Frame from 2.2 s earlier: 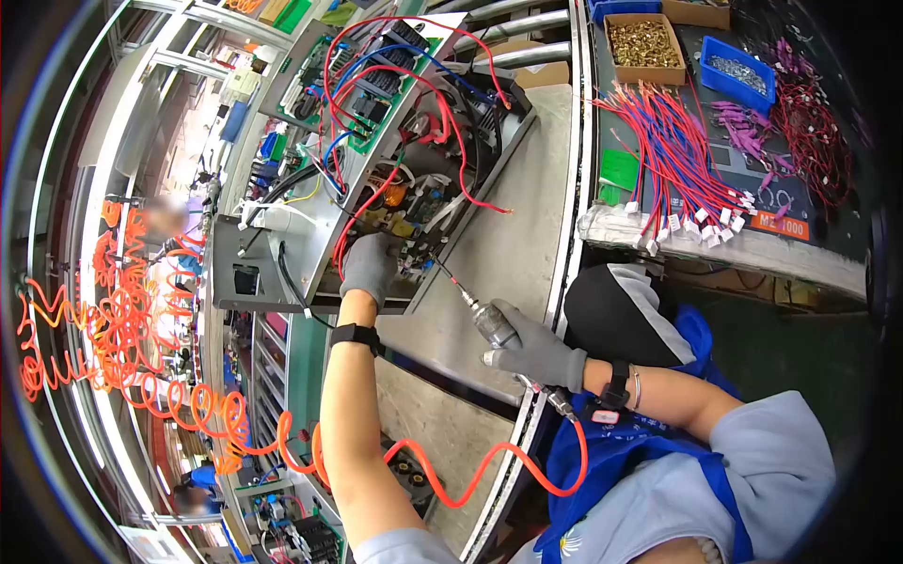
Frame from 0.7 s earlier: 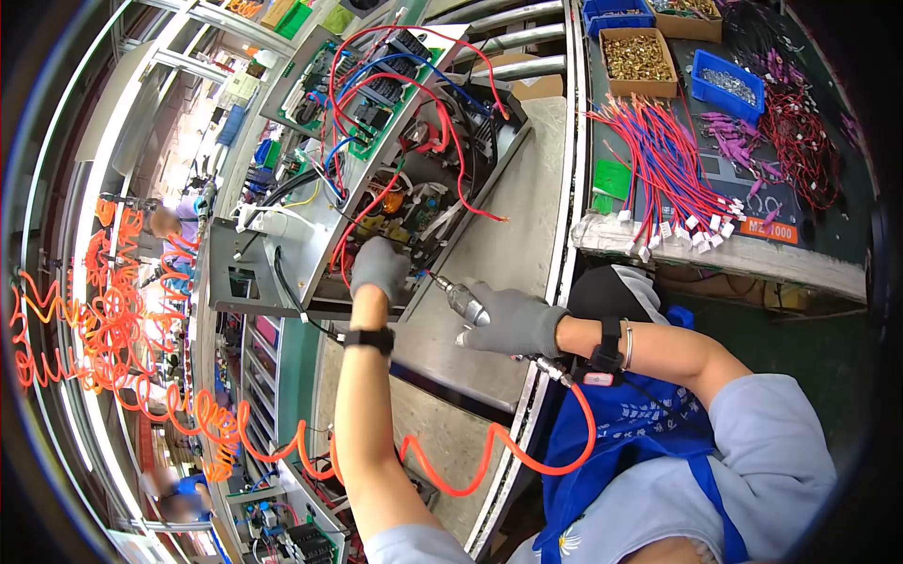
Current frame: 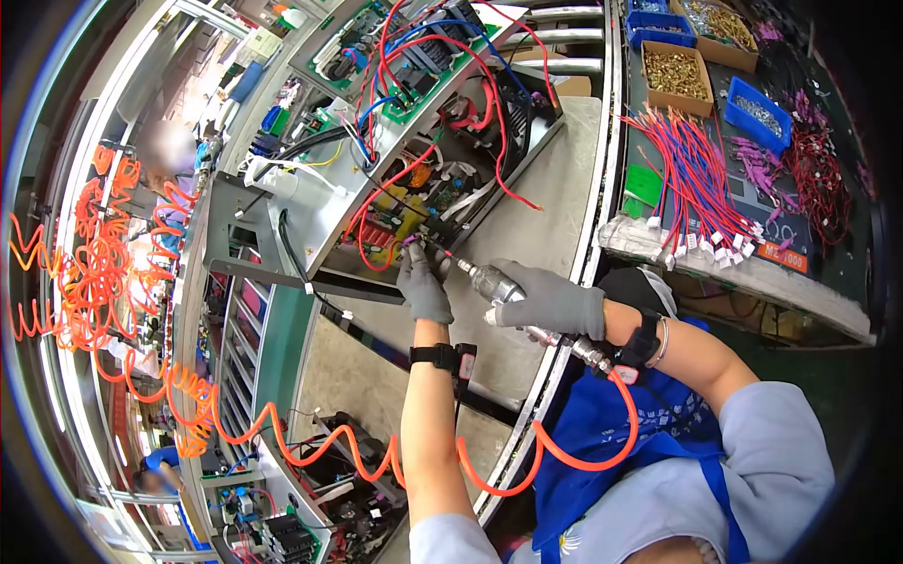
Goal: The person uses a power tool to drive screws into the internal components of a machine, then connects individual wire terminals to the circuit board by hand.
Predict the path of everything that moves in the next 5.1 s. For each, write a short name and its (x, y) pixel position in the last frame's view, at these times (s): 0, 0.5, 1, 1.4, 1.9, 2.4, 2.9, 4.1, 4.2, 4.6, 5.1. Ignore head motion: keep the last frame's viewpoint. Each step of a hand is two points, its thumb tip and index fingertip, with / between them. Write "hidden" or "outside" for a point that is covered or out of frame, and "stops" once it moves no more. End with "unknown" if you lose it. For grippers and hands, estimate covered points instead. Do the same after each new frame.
thin wire with purple terminals: (411, 241) (410, 240) (417, 241) (418, 240) (422, 232) (427, 219) (431, 214) (425, 220) stops
left hand: (412, 245)/(423, 241) (404, 246)/(422, 235) (406, 247)/(422, 233) (409, 247)/(427, 234) (440, 248)/(434, 234) (430, 239)/(405, 230) (426, 220)/(419, 215) (442, 213)/(425, 222) (438, 214)/(423, 222) stops
right hand: (492, 319)/(494, 287) (487, 310)/(489, 289) (487, 317)/(486, 289) (491, 315)/(487, 282) (482, 295)/(485, 283) (480, 298)/(478, 271) (474, 298)/(486, 282) (476, 314)/(489, 257) (477, 313)/(489, 257) (474, 312)/(481, 275) (476, 312)/(485, 270)

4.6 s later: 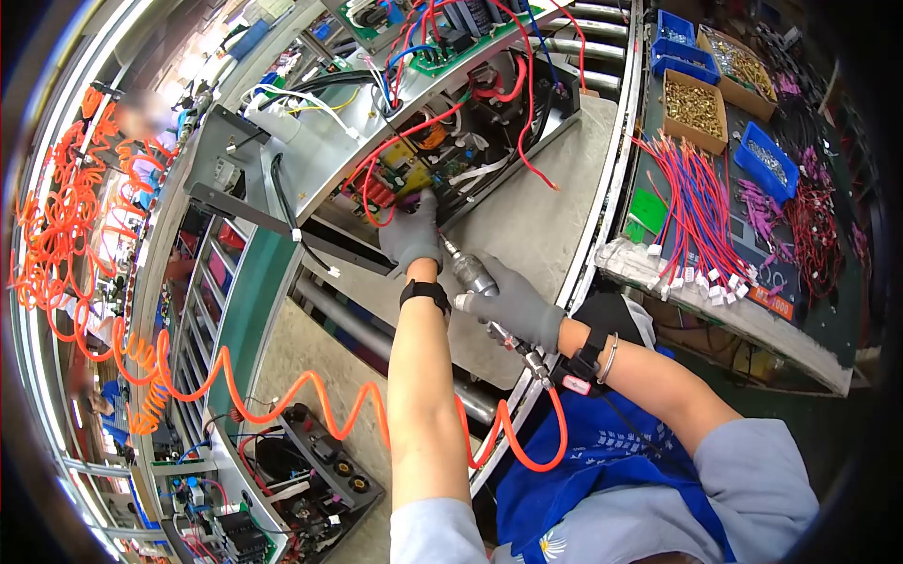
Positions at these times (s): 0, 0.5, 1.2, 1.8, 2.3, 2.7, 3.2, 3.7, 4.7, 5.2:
silver pneumatic screwdriver with orange coiled hose: (477, 279) (477, 280) (480, 281) (488, 275) (492, 271) (492, 269) (494, 268) (488, 270) (479, 274) (477, 276)
left hand: (429, 192)/(409, 203) (430, 190)/(411, 203) (438, 209)/(442, 195) (424, 199)/(427, 194) (410, 209)/(427, 193) (416, 194)/(418, 191) (413, 203)/(420, 185) (417, 199)/(418, 190) (426, 269)/(423, 245) (406, 199)/(413, 207)
right hand: (460, 305)/(470, 269) (461, 306)/(474, 263) (466, 307)/(483, 259) (476, 300)/(488, 258) (483, 290)/(488, 268) (482, 289)/(486, 269) (485, 289)/(489, 263) (479, 291)/(484, 257) (466, 304)/(483, 253) (461, 304)/(475, 258)

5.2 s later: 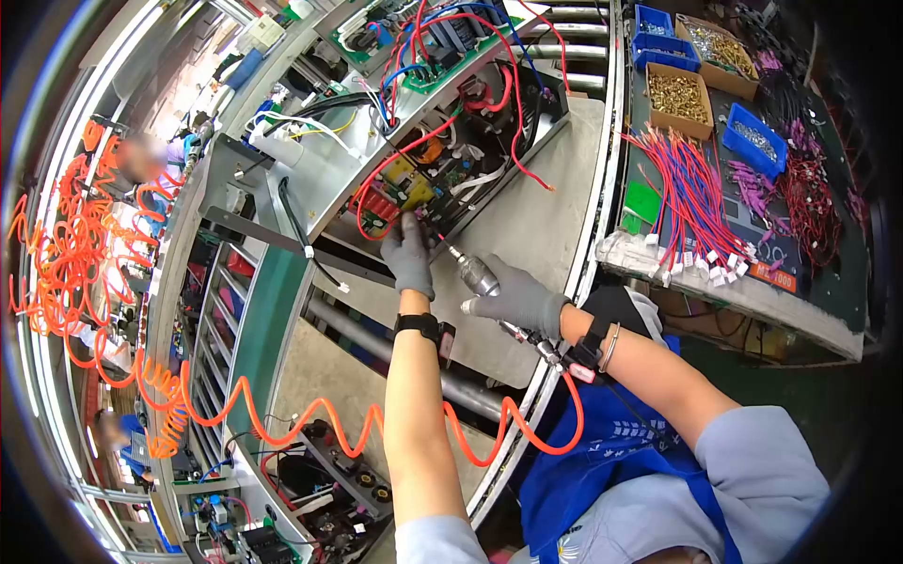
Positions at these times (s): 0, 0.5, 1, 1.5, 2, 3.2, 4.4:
thin wire with purple terminals: (423, 219) (417, 220) (420, 229) (423, 239) (411, 227) stops
left hand: (409, 213)/(417, 220) (425, 216)/(414, 213) (413, 202)/(413, 210) (408, 219)/(412, 223) (441, 286)/(432, 285) (445, 292)/(435, 288) (410, 413)/(398, 398)

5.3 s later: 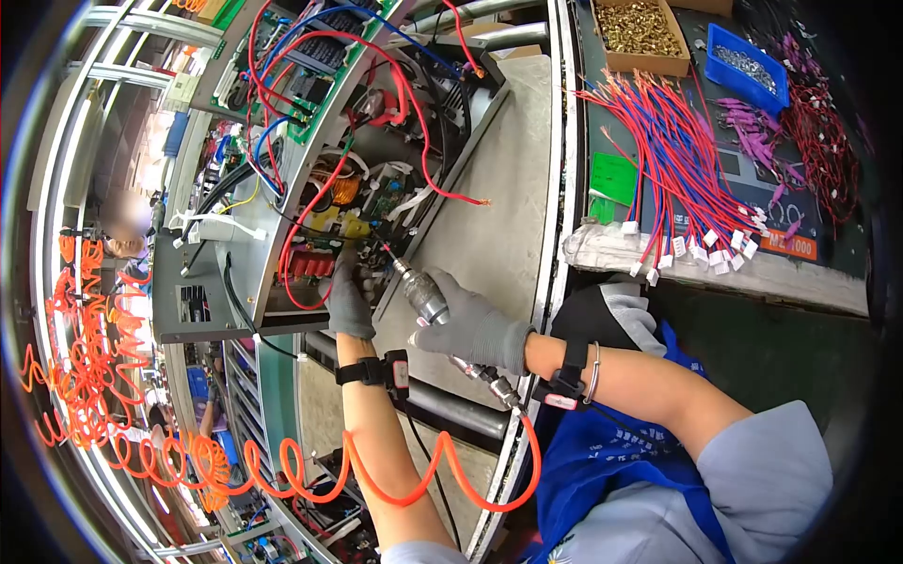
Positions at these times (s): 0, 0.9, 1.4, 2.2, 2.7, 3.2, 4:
silver pneumatic screwdriver with orange coiled hose: (426, 299) (425, 306) (423, 307) (423, 344) (421, 334) stops
left hand: (347, 252)/(355, 250) (346, 264)/(356, 269) (370, 291)/(362, 286) (457, 393)/(481, 382) (468, 385)/(487, 375) (479, 385)/(489, 378) (476, 385)/(493, 372)
right hand: (420, 337)/(433, 272) (416, 343)/(429, 278) (416, 346)/(420, 285) (427, 372)/(416, 328) (419, 363)/(417, 322) stops

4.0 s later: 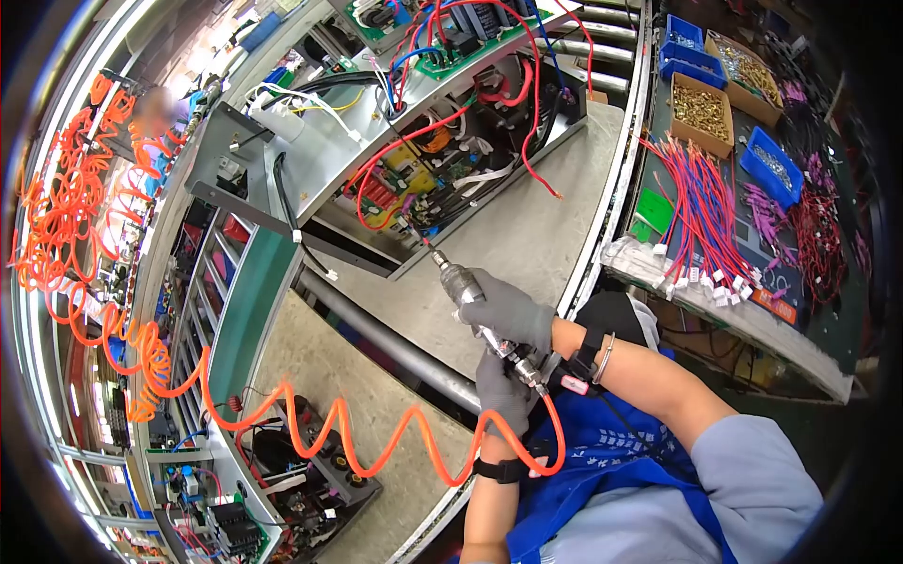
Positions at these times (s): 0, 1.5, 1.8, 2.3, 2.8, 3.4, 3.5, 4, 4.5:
silver pneumatic screwdriver with orange coiled hose: (466, 292) (463, 290) (463, 290) (466, 290) (482, 279) stops
left hand: (505, 350)/(521, 342) (497, 340)/(511, 349) (522, 349)/(519, 343) (525, 355)/(524, 347) (523, 327)/(523, 330) (421, 207)/(404, 225) (420, 207)/(406, 223) (400, 212)/(407, 223) (404, 212)/(402, 226)
right hand: (459, 311)/(460, 285) (447, 301)/(450, 276) (449, 301)/(449, 277) (450, 303)/(447, 284) (477, 281)/(465, 279) (467, 291)/(470, 288) stops

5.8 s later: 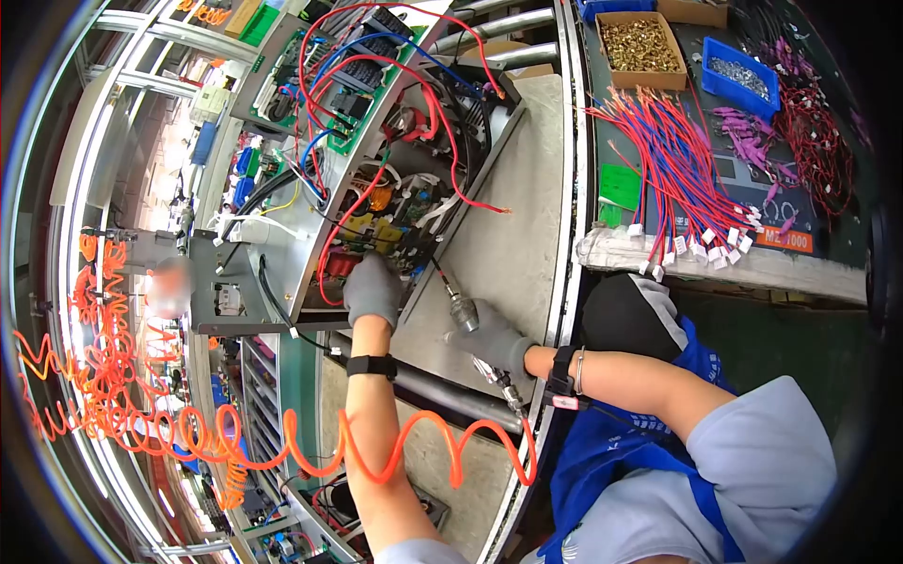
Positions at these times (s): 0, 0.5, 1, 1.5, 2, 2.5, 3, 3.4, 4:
silver pneumatic screwdriver with orange coiled hose: (467, 317) (467, 317) (466, 322) (481, 346) (525, 384) (560, 400) (560, 376) (656, 278) (809, 140)
open metal machine chassis with circuit boards: (350, 176) (350, 176) (352, 189) (341, 219) (341, 266) (338, 307) (329, 365) stops
left hand: (387, 262)/(379, 264) (389, 266)/(377, 264) (353, 321)/(328, 328) (345, 326)/(342, 321) (343, 361)/(329, 357) (362, 386)/(361, 384) (487, 439)/(466, 429) (468, 446)/(452, 434) (383, 489)/(358, 480)
right hand: (448, 338)/(468, 310) (449, 336)/(465, 310) (448, 342)/(463, 321) (463, 376)/(472, 343) (508, 425)/(515, 382) (549, 439)/(550, 387) (541, 414)/(553, 367) (658, 319)/(629, 305) (810, 111)/(795, 119)

